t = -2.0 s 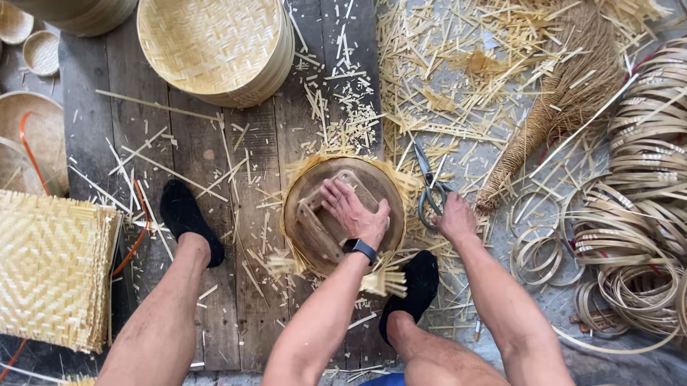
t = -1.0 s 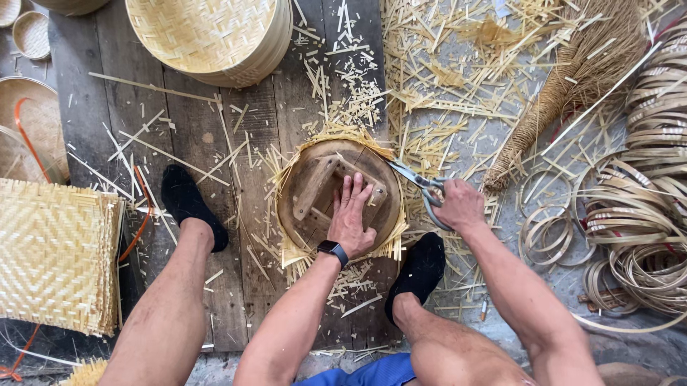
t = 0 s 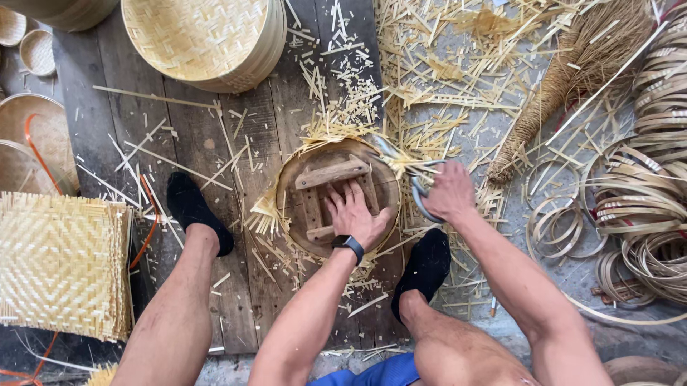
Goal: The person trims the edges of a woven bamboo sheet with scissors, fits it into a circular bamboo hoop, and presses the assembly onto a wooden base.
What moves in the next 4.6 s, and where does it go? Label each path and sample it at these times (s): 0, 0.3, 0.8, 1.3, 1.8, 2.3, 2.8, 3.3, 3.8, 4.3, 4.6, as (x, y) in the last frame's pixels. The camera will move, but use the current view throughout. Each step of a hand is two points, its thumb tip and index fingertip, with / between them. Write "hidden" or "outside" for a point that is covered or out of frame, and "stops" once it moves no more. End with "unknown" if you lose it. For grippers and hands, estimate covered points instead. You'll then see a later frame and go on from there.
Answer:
left hand: (390, 212)/(351, 179) (378, 229)/(354, 184) (364, 246)/(360, 197) (351, 258)/(364, 209) (361, 235)/(347, 196) (370, 221)/(343, 175) (367, 237)/(357, 183) (356, 247)/(372, 200) (369, 231)/(343, 191) (369, 232)/(347, 189) (369, 237)/(350, 190)
right hand: (421, 187)/(439, 180) (440, 186)/(451, 185) (441, 193)/(452, 185) (433, 188)/(448, 184) (432, 187)/(447, 187) (429, 183)/(441, 183) (432, 185)/(447, 186) (431, 190)/(448, 188) (427, 191)/(444, 184) (432, 188)/(446, 183) (408, 180)/(426, 175)

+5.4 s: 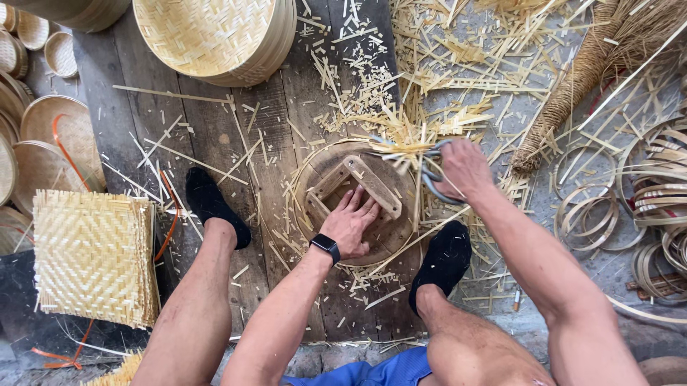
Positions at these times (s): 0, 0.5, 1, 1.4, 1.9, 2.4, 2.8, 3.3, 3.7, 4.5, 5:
large metal scissors: (421, 159) (421, 160) (461, 137) (466, 149) stops
round wooden base with square frame: (355, 203) (355, 205) (352, 205) (358, 208) (358, 208) (350, 208) (352, 206) (362, 178) (360, 173) (379, 173) (435, 212)
round woven bamboo tray: (355, 203) (355, 204) (352, 204) (358, 208) (357, 208) (350, 208) (352, 207) (362, 178) (360, 173) (372, 153) (312, 146)
left hand: (363, 246)/(379, 198) (345, 249)/(377, 214) (353, 238)/(369, 217) (380, 143)/(375, 141) (386, 146)/(378, 142) (306, 171)/(300, 170) (298, 223)/(299, 226) (333, 228)/(326, 231) (344, 234)/(339, 234) (331, 221)/(325, 181) (241, 163)/(251, 158)
right hand: (426, 172)/(452, 155) (430, 173)/(454, 155) (460, 157)/(490, 153) (417, 194)/(424, 190) (413, 193)/(418, 198) (409, 214)/(414, 214) (409, 214)/(413, 215) (420, 197)/(422, 195) (418, 195)/(422, 198) (410, 150)/(390, 154) (479, 190)/(443, 178)

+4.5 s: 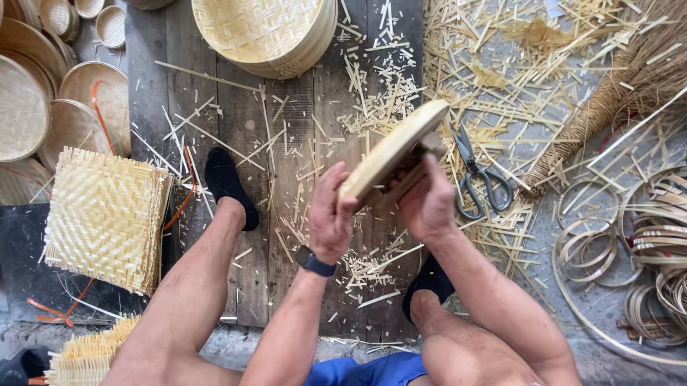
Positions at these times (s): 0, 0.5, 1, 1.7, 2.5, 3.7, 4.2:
round wooden base with square frame: (399, 166) (440, 218) (435, 195) (381, 211) (383, 187) (391, 169) (383, 169)
round woven bamboo tray: (392, 150) (337, 137) (370, 176) (385, 157) outside (234, 24) (234, 24)
pale square woven bamboo sheet: (105, 220) (105, 220) (105, 220) (105, 220) (105, 220) (95, 215) (128, 214)
left hand: (350, 202)/(346, 168) (269, 141)/(275, 141) (302, 140)/(307, 153) (402, 243)/(415, 213) (280, 61)/(294, 49) (183, 234)/(135, 231) (199, 224)/(185, 217)
right hand: (428, 152)/(407, 155) (483, 203)/(450, 188) (452, 211)/(432, 207) (442, 224)/(436, 222) (438, 229)/(439, 236) (428, 213)/(423, 233) (420, 213)/(416, 233)

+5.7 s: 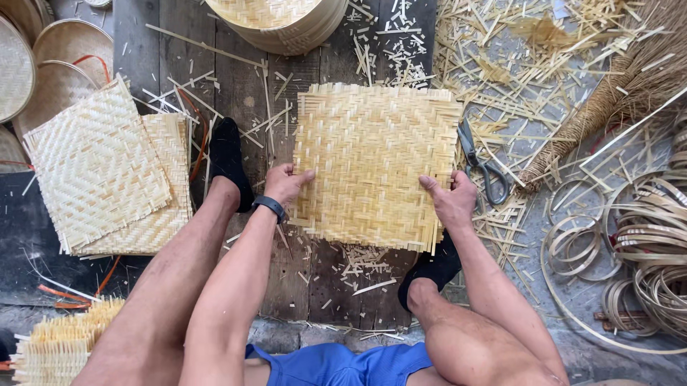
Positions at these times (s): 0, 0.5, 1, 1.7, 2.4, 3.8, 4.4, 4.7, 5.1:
yellow square woven bamboo sheet: (374, 167) (378, 162) (411, 160) (372, 169) (354, 156) (385, 157) stops
thin bamboo hoop: hidden hidden hidden hidden hidden (397, 72) (399, 77) (398, 89) (385, 122)
left hand: (312, 171)/(295, 164) (316, 174)/(300, 174) (362, 206)/(358, 203) (314, 181)/(298, 184) (308, 171)/(278, 156) (279, 155)/(310, 171) (282, 163)/(317, 169) (296, 173)/(332, 201) (263, 158)/(301, 165)
right hand: (422, 178)/(437, 177) (373, 206)/(378, 172) (381, 209)/(386, 180) (371, 212)/(377, 177) unknown

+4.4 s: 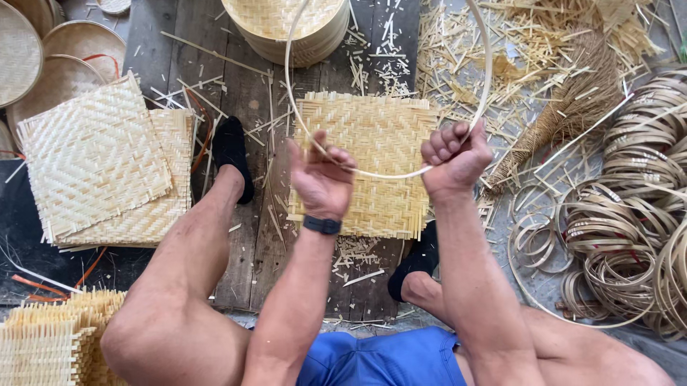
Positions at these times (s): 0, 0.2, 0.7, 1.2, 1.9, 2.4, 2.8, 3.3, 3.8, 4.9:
yellow square woven bamboo sheet: (363, 164) (363, 164) (363, 164) (363, 164) (363, 164) (363, 164) (363, 164) (363, 164) (363, 164) (380, 152)
thin bamboo hoop: (389, 71) (388, 83) (381, 107) (378, 137) (373, 141) (362, 158) (367, 154) (370, 163) (372, 166) (392, 151)
left hand: (289, 143)/(320, 147) (299, 154)/(331, 177) (272, 138)/(306, 144) (274, 148)/(290, 168) (277, 154)/(291, 141) (301, 172)/(296, 163) (308, 170)/(300, 159) (311, 170)/(305, 164) (311, 168)/(308, 166) (382, 103)/(382, 96)
right hand: (484, 118)/(458, 133) (474, 134)/(454, 154) (485, 110)/(458, 129) (476, 111)/(456, 133) (447, 141)/(445, 136) (421, 162)/(425, 144) (428, 157)/(432, 152) (427, 158)/(433, 156) (428, 159)/(433, 157) (355, 200)/(352, 184)

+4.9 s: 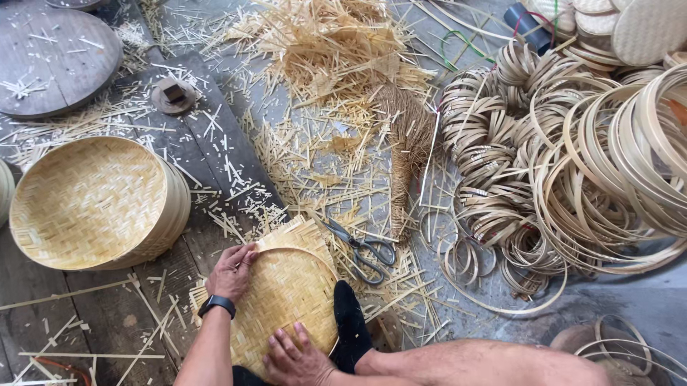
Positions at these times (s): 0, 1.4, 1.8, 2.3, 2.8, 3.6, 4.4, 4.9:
large metal scissors: (357, 247) (357, 247) (357, 247) (357, 247) (357, 247) (357, 247) (357, 247) (357, 270)
round wooden base with square frame: hidden hidden hidden hidden hidden hidden (242, 327) (283, 332)
yellow square woven bamboo sheet: (277, 303) (285, 317) (284, 321) (285, 322) (282, 318) (283, 320) (251, 336) (281, 332)
thin bamboo hoop: (281, 308) (284, 320) (282, 322) (284, 324) (282, 319) (283, 323) (251, 339) (283, 332)
left hand: (254, 255)/(252, 247) (266, 249)/(264, 257) (249, 245)/(255, 249) (221, 302)/(232, 332) (219, 300)/(227, 315) (197, 328)/(184, 337) (176, 311)/(192, 307) (239, 325)/(197, 345)
right hand: (278, 370)/(266, 356) (304, 246)/(315, 271) (288, 241)/(300, 235) (232, 271)/(253, 280) outside/(253, 382) (325, 254)/(330, 251) (333, 255)/(318, 255) (365, 284)/(368, 276)

